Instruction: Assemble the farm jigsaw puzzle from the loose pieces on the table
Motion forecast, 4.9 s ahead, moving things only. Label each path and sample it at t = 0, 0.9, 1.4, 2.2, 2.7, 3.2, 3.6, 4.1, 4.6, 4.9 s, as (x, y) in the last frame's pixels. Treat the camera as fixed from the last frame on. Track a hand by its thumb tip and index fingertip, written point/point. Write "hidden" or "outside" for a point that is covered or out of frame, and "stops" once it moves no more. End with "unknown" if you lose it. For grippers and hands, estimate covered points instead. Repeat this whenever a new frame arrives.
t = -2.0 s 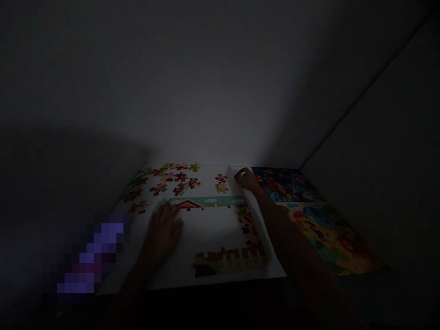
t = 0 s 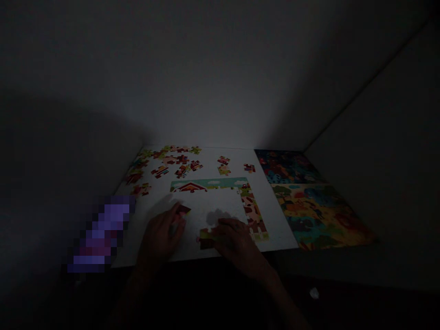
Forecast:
brown and pink corner puzzle piece: (181, 214) (168, 204) (166, 200) (163, 204) (163, 204) (163, 204) (163, 204) (166, 209) (166, 221) (166, 237)
pink pig edge puzzle piece: (223, 160) (223, 160) (220, 184) (193, 235) (196, 240) (197, 239) (192, 240) stops
left hand: (184, 220)/(182, 204) (168, 212)/(169, 200) (174, 211)/(168, 198) (188, 244)/(185, 229) (190, 249)/(201, 239) (190, 254)/(203, 241) (179, 236)/(186, 225) (164, 223)/(167, 205) (166, 225)/(166, 223) (160, 245)/(166, 229)
right hand: (218, 244)/(216, 231) (219, 160)/(229, 159) (218, 187)/(222, 183) (207, 223)/(201, 219) (211, 246)/(208, 238) (210, 246)/(207, 238) (211, 245)/(208, 239) stops

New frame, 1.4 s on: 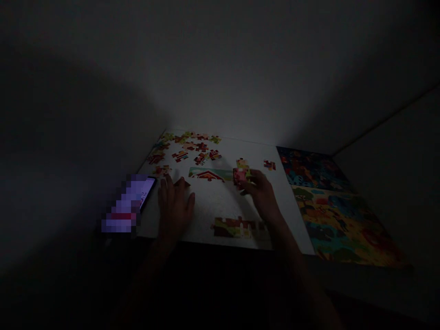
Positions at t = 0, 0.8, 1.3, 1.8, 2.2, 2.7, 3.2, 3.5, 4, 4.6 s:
brown and pink corner puzzle piece: (183, 184) (180, 188) (180, 188) (180, 188) (180, 188) (182, 193) (181, 204) (180, 219) (190, 225) (188, 225)
pink pig edge puzzle piece: (239, 177) (206, 222) (209, 227) (209, 226) (204, 226) stops
left hand: (191, 196)/(185, 183) (201, 229)/(200, 215) (202, 235)/(214, 227) (203, 239)/(216, 229) (194, 220)/(201, 211) (180, 206)/(184, 189) (182, 208)/(182, 206) (175, 225)/(181, 211) (187, 233)/(193, 220) (193, 246)/(199, 230)
right hand: (237, 179)/(240, 176) (221, 213)/(215, 207) (223, 235)/(220, 227) stops

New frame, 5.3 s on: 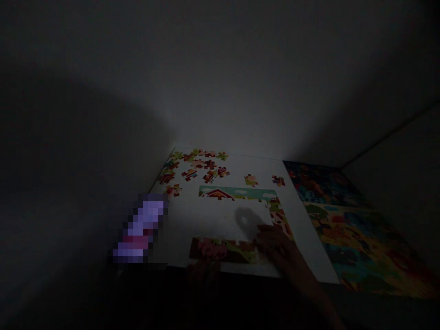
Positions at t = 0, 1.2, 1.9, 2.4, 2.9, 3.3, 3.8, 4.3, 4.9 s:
yellow-green and peach puzzle piece: (251, 181) (251, 181) (256, 182) (201, 230) (201, 232) (201, 229) (204, 225) (202, 229) (203, 229)
left hand: (213, 275)/(217, 263) (209, 283)/(217, 270) (206, 270)/(210, 255) (208, 273)/(210, 257) (209, 274)/(211, 258) (207, 273)/(210, 259) (208, 272)/(210, 258) (208, 274)/(209, 259) (209, 276)/(210, 259)
right hand: (262, 243)/(255, 237) (266, 185)/(264, 179) (254, 178)/(256, 177) (199, 227)/(198, 226) (202, 229)/(201, 226) (202, 229)/(200, 228) (207, 234)/(200, 219) (202, 229)/(191, 223) (209, 222)/(196, 216)

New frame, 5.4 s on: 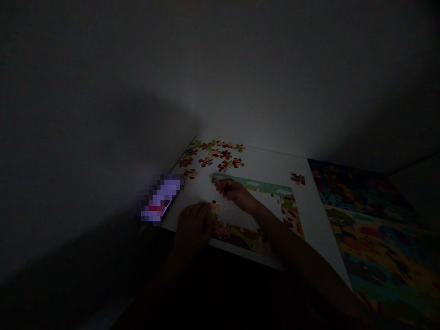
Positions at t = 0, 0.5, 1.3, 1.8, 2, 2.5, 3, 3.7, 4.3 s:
dark red patterned puzzle piece: (298, 179) (298, 179) (298, 179) (298, 179) (298, 179) (296, 178) (265, 185) (216, 197) (214, 199)
right hand: (230, 198)/(218, 187) (222, 206)/(217, 206) (223, 210)/(219, 214) (217, 210)/(212, 214) (215, 210)/(211, 214) (298, 174)/(312, 174) unknown

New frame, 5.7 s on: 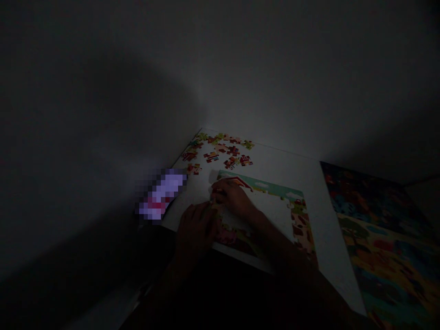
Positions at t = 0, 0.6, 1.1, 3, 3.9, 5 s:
red and orange striped puzzle piece: (232, 161) (232, 161) (232, 161) (252, 161) (252, 160) (221, 186)
red and green puzzle piece: (245, 160) (245, 160) (245, 160) (264, 163) (273, 153) (274, 154)
left hand: (211, 220)/(216, 209) (211, 219)/(216, 204) (212, 219)/(218, 204) (218, 214)/(226, 201) stops
right hand: (213, 195)/(211, 191) (223, 190)/(213, 187) (236, 187)/(224, 182) (258, 168)/(265, 162) (267, 157)/(266, 156) (222, 186)/(223, 180)

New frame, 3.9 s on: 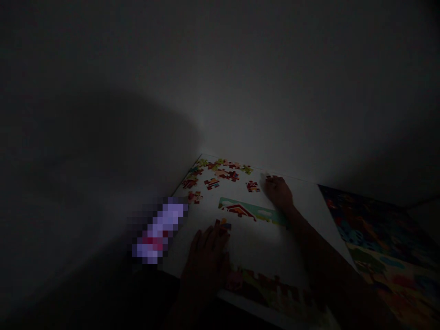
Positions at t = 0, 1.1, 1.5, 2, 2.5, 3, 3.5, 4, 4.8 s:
red and orange striped puzzle piece: (252, 186) (223, 217) (224, 216) (222, 217) (221, 220) (221, 221) (220, 221) (223, 217) (226, 215)
left hand: (221, 253)/(228, 236) (222, 252)/(229, 236) (223, 252)/(228, 237) (223, 252)/(228, 237) (219, 255)/(227, 240) (219, 252)/(227, 241) (221, 252)/(228, 241) (221, 229)/(224, 216) (224, 226)/(227, 211)
right hand: (266, 183)/(265, 181) (224, 218)/(225, 210) (227, 214)/(226, 208) (227, 217)/(224, 215) (225, 221)/(221, 219) (224, 220)/(221, 216) (224, 220)/(223, 215) (227, 219)/(223, 215) (230, 214)/(225, 210)

